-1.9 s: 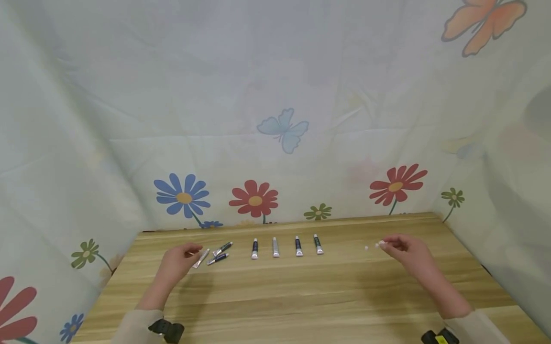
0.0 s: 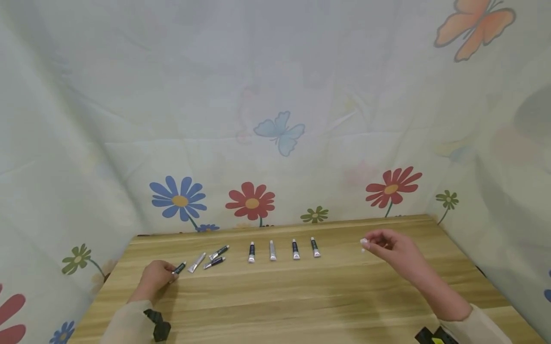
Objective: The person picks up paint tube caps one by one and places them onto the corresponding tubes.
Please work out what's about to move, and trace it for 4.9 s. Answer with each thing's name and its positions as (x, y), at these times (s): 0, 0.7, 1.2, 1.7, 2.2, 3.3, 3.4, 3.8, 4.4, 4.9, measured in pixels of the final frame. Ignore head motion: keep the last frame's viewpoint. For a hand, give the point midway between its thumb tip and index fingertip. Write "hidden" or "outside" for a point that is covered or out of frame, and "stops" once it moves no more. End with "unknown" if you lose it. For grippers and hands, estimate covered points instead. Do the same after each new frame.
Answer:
dark green paint tube: (178, 269) (169, 257) (177, 253) (201, 247) (235, 250) (278, 255) (279, 256) stops
small white tube cap: (364, 242) (349, 239) (336, 235) (322, 233) (308, 241) (297, 250) stops
left hand: (173, 272) (163, 259) (172, 254) (196, 250) (229, 252) (271, 257) (271, 258) (275, 257) stops
right hand: (354, 241) (342, 239) (329, 235) (315, 233) (301, 243) (291, 248) stops

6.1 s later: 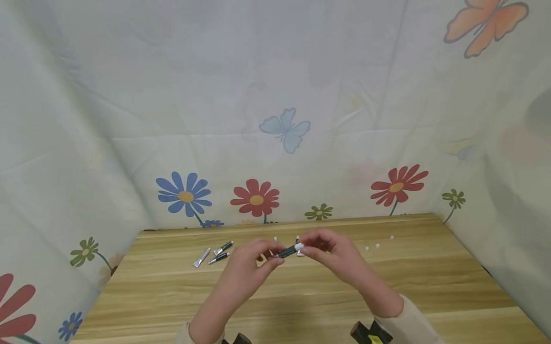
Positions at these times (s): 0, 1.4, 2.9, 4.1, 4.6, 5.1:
dark green paint tube: (287, 251) (293, 246) (302, 251) (330, 278) stops
small white tube cap: (300, 246) (300, 237) (301, 237) (327, 264) stops
left hand: (280, 253) (287, 249) (297, 253) (324, 280) stops
right hand: (294, 244) (296, 238) (367, 217) (390, 234) (387, 235) (385, 236)

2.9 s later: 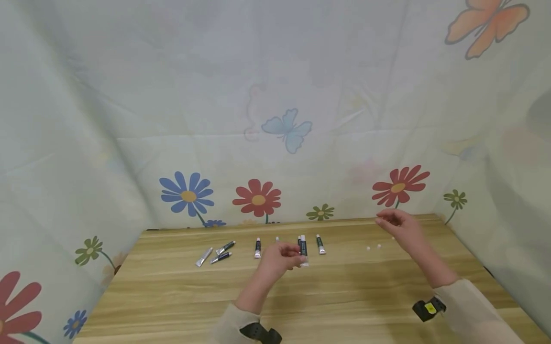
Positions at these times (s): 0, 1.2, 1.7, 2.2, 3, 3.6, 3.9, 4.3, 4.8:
dark green paint tube: (304, 250) (332, 277) stops
small white tube cap: (303, 237) (329, 264) stops
small white tube cap: (393, 238) (393, 238) (394, 237) (394, 237) (359, 219) stops
left hand: (298, 252) (325, 280) stops
right hand: (368, 217) (392, 235) (389, 236) (386, 236) (381, 236) (380, 241) (377, 243) (373, 245) (372, 244)

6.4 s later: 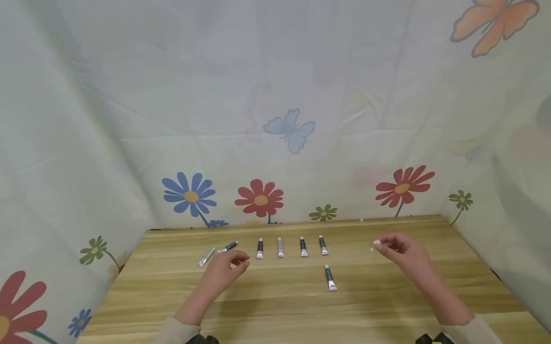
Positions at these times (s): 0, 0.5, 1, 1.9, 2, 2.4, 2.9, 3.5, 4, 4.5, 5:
silver paint tube: (207, 257) (208, 256) (208, 256) (210, 254) (209, 255) (203, 247) (216, 243) (257, 259) (275, 260) (288, 262) (290, 262)
small white tube cap: (376, 243) (370, 255) (358, 263) (342, 270) (341, 270) (340, 265) (338, 258) (318, 254) (312, 252) (304, 254) (302, 255)
left hand: (244, 259) (210, 249) (203, 251) (204, 255) (203, 256) (198, 248) (212, 244) (251, 260) (270, 262) (282, 262) (285, 262)
right hand: (367, 242) (360, 254) (348, 261) (334, 267) (333, 267) (332, 263) (331, 256) (312, 254) (305, 252) (298, 254) (296, 254)

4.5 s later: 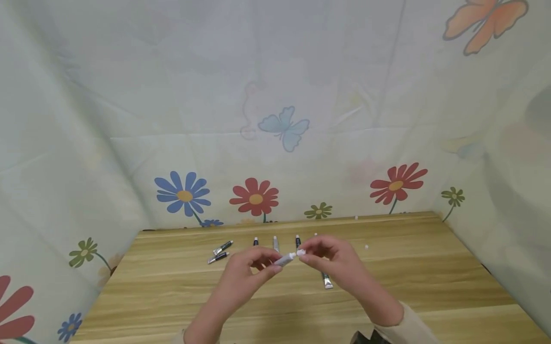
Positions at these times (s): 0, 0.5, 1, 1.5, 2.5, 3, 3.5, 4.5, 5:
silver paint tube: (284, 260) (286, 260) (288, 258) (289, 258) (291, 261) (292, 263) (293, 263) (286, 266) (296, 271)
small white tube cap: (300, 252) (298, 253) (299, 250) (301, 251) (302, 255) (302, 256) (303, 257) (288, 253) (295, 257)
left hand: (278, 261) (281, 260) (283, 258) (285, 258) (286, 262) (287, 262) (287, 263) (281, 266) (292, 272)
right hand: (295, 252) (292, 252) (294, 250) (293, 249) (294, 252) (296, 254) (295, 252) (332, 244) (354, 241)

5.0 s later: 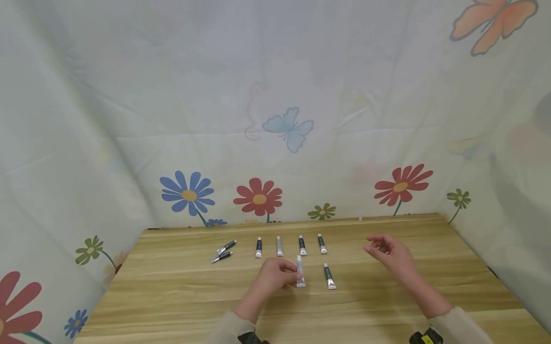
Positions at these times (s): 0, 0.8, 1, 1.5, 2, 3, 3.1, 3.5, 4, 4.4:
small white tube cap: (299, 257) (306, 264) stops
left hand: (295, 272) (302, 277) (302, 279) (302, 280) (302, 280) (266, 264) (259, 262) (238, 256) (223, 248) (215, 249)

